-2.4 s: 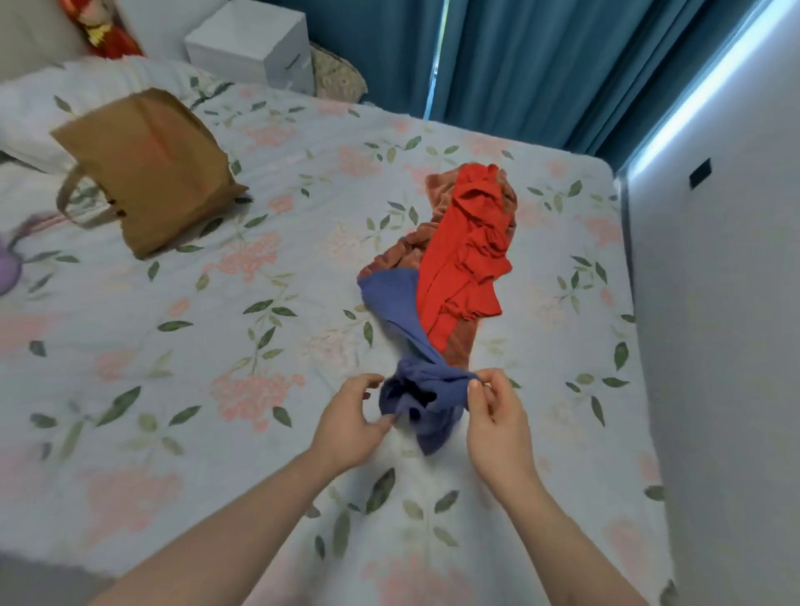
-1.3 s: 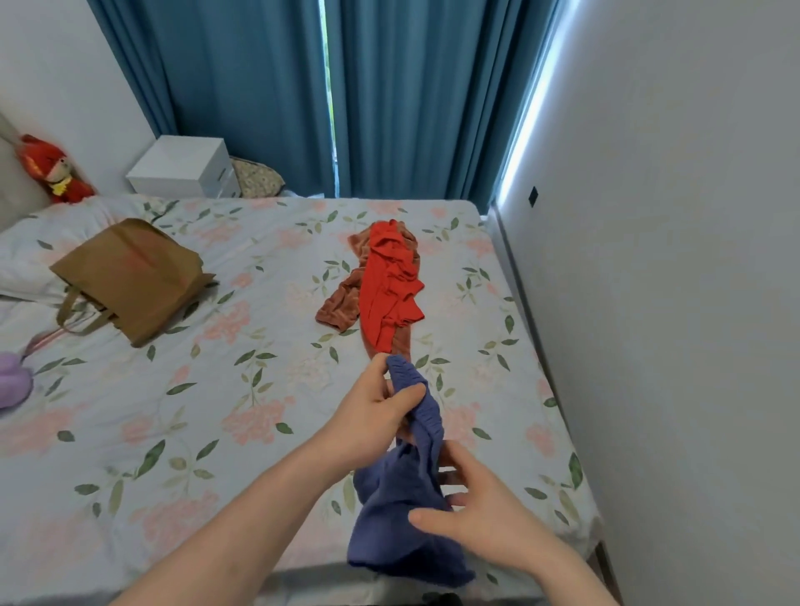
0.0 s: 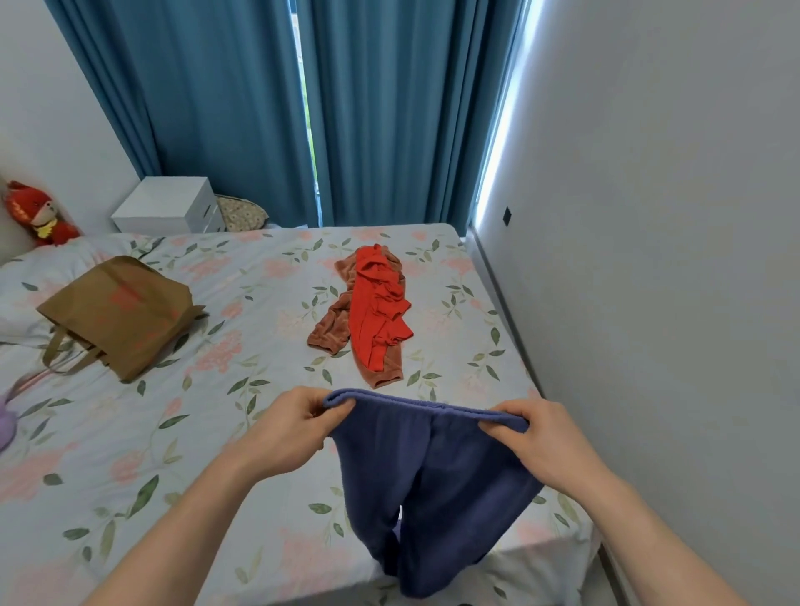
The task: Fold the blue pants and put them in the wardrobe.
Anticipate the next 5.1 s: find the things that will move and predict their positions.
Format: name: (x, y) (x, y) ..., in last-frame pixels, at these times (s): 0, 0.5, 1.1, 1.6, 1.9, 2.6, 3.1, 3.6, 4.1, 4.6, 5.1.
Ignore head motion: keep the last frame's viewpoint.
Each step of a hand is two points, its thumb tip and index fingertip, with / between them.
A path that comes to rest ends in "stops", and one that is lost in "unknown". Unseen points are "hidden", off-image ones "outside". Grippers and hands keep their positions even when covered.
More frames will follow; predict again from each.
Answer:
blue pants: (428, 475) (480, 438) (537, 216) (471, 260) (463, 366) (442, 443) (446, 446) (446, 446) (459, 438) (471, 429) (466, 430)
left hand: (346, 397)/(323, 427) (420, 362)/(429, 376) (458, 60)/(459, 86) (448, 235)/(463, 239) (437, 401)/(433, 413) (439, 567)/(453, 565) (451, 541)/(449, 553) (458, 557)/(450, 528) (483, 500)/(467, 467) (537, 516)/(534, 495) (443, 478)/(450, 466)
right hand: (486, 420)/(486, 435) (545, 377)/(560, 395) (611, 93)/(584, 96) (554, 254)/(537, 254) (527, 396)/(529, 401) (525, 541)/(516, 538) (509, 528)/(501, 523) (512, 542)/(505, 539) (525, 507)/(518, 499) (543, 482)/(532, 481) (462, 460)/(464, 443)

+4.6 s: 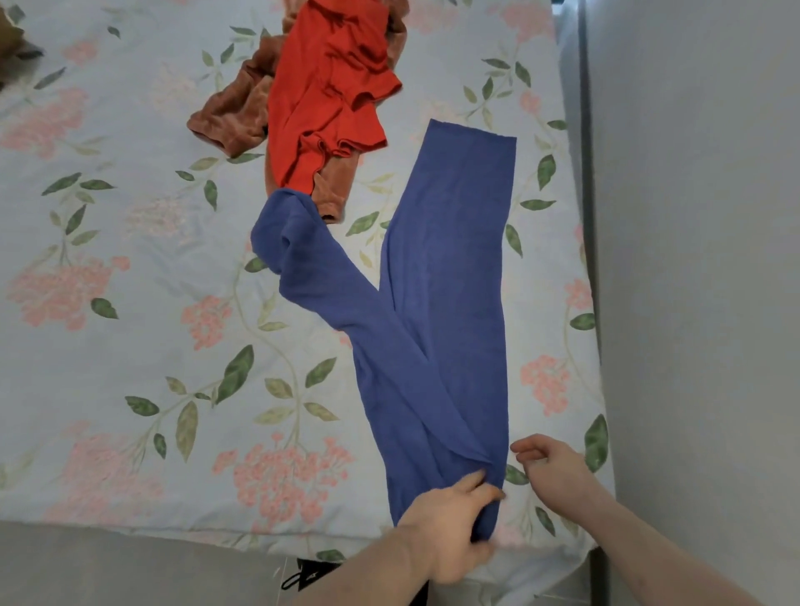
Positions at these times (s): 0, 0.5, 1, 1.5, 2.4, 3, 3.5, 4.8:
blue pants: (425, 340) (418, 337) (426, 324) (423, 311) (438, 287) (425, 263) (441, 279) (444, 280)
left hand: (488, 539)/(502, 489) (339, 417)/(362, 396) (311, 360)/(314, 338) (365, 307)/(291, 268) (365, 306)/(283, 256) stops
right hand: (533, 461)/(513, 452) (390, 389)/(408, 358) (485, 327)/(488, 351) (426, 315)/(434, 284) (473, 238)/(490, 231) (455, 162)/(454, 172) (472, 168)/(495, 171) (490, 139)/(503, 142)

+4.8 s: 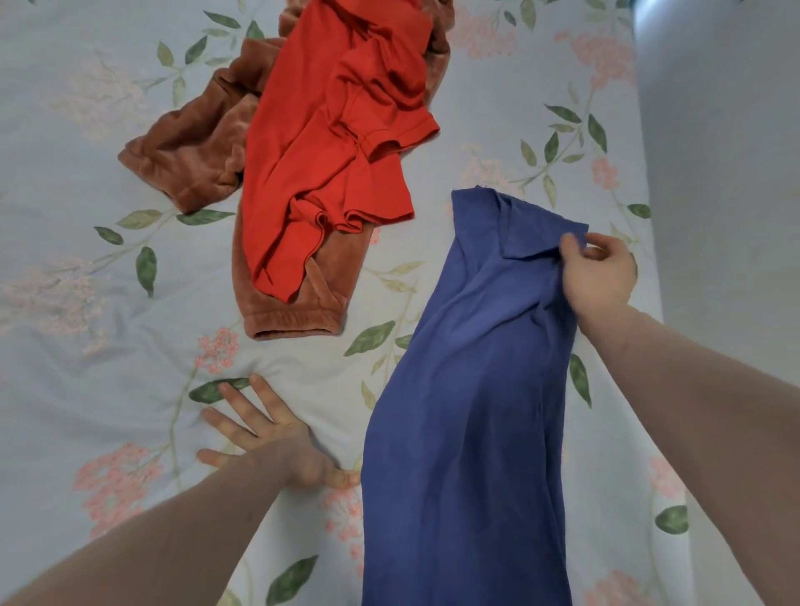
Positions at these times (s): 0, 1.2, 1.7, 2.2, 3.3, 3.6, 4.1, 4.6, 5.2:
blue pants: (475, 412) (471, 415) (465, 540) outside outside outside outside outside outside
left hand: (372, 471)/(240, 384) (367, 471)/(240, 382) (365, 486)/(248, 391) outside/(483, 546) outside outside (425, 548)/(398, 457) (419, 500)/(412, 501) outside
right hand: (567, 238)/(581, 238) (550, 241)/(551, 252) (528, 383)/(535, 366) outside outside outside (526, 565)/(572, 505) (566, 536)/(573, 545) outside

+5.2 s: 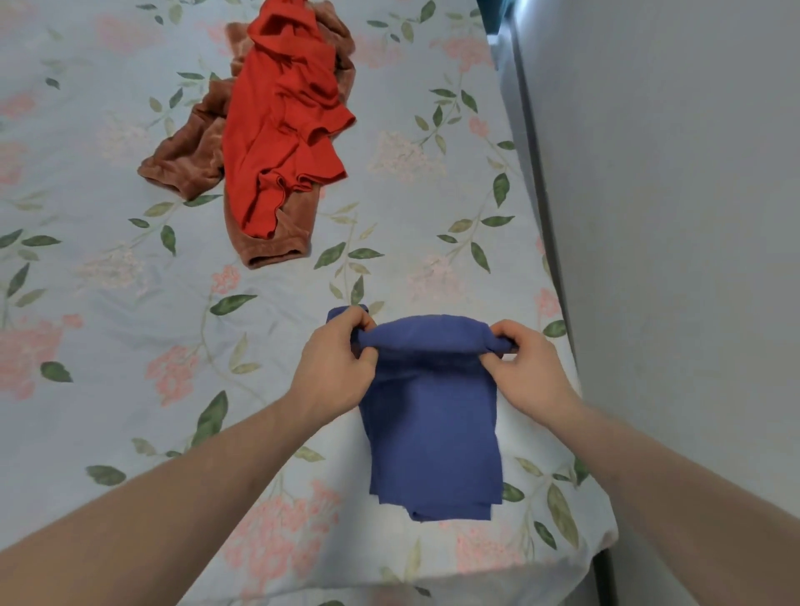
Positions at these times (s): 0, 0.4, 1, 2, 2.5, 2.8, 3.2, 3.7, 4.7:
blue pants: (431, 412) (428, 447) (426, 448) (426, 452) (414, 462) (411, 460) (369, 506) hidden hidden
left hand: (362, 349)/(371, 342) (381, 494)/(386, 487) (410, 516)/(424, 478) (383, 442)/(378, 437) (371, 459)/(369, 446) (367, 453)/(364, 439) (292, 490)/(285, 456) unknown
right hand: (492, 354)/(485, 354) (500, 485)/(485, 479) (464, 514)/(450, 486) (468, 431)/(488, 413) (459, 430)/(466, 419) (452, 441)/(456, 425) (429, 474)/(434, 445) unknown

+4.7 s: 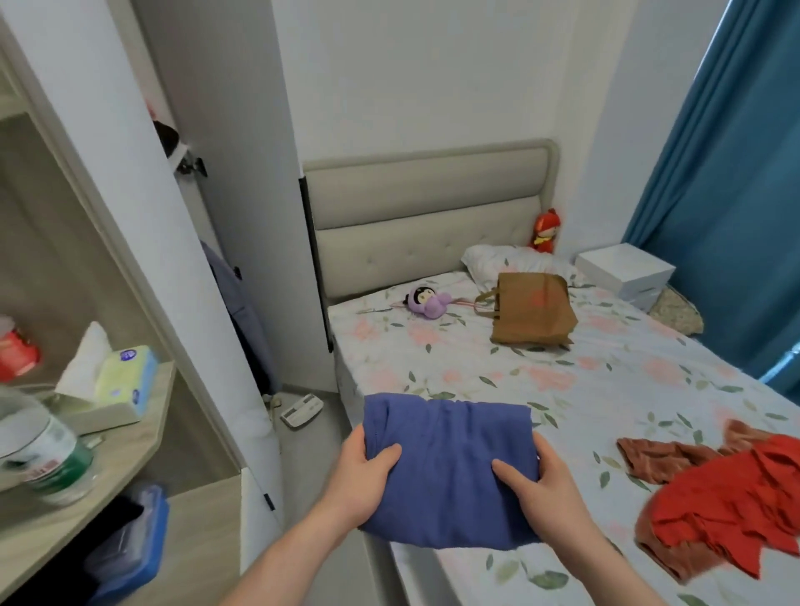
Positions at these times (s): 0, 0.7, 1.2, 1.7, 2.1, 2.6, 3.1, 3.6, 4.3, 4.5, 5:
blue pants: (448, 470) (368, 366) (336, 302) (304, 235) (266, 194) (241, 163) (208, 144) (196, 129) (95, 58) (88, 75) (83, 85)
left hand: (396, 446)/(401, 421) (358, 352)/(370, 356) (321, 290)/(334, 294) (293, 200)/(289, 209) (243, 159)/(238, 168) (212, 132)/(209, 135) (182, 110)/(177, 113) (164, 100)/(155, 96) (165, 135)/(139, 128) (166, 146)/(137, 130) (167, 148)/(136, 131)
right hand: (494, 457)/(503, 428) (371, 393)/(348, 358) (355, 290)/(367, 280) (316, 241)/(316, 231) (281, 192)/(284, 187) (258, 161)/(258, 160) (206, 131)/(196, 125) (191, 116)/(182, 110) (97, 46)/(92, 54) (89, 67)/(89, 75) (76, 74)/(60, 49)

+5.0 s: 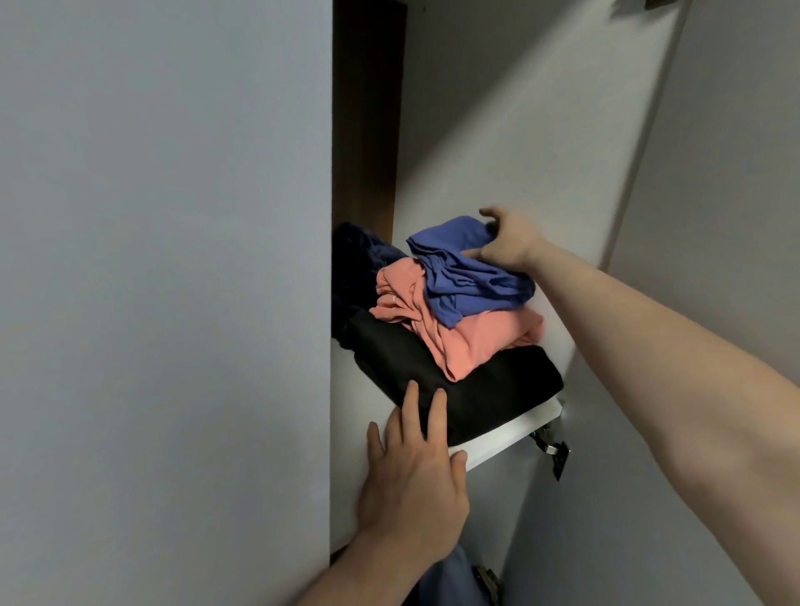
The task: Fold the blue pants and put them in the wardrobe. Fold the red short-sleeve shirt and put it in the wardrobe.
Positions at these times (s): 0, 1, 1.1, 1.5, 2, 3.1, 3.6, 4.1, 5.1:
left hand: (462, 447)/(441, 382) (469, 538)/(479, 457) outside/(488, 526) outside outside unknown
right hand: (463, 256)/(482, 219) (553, 436)/(552, 393) (570, 535)/(572, 480) outside unknown

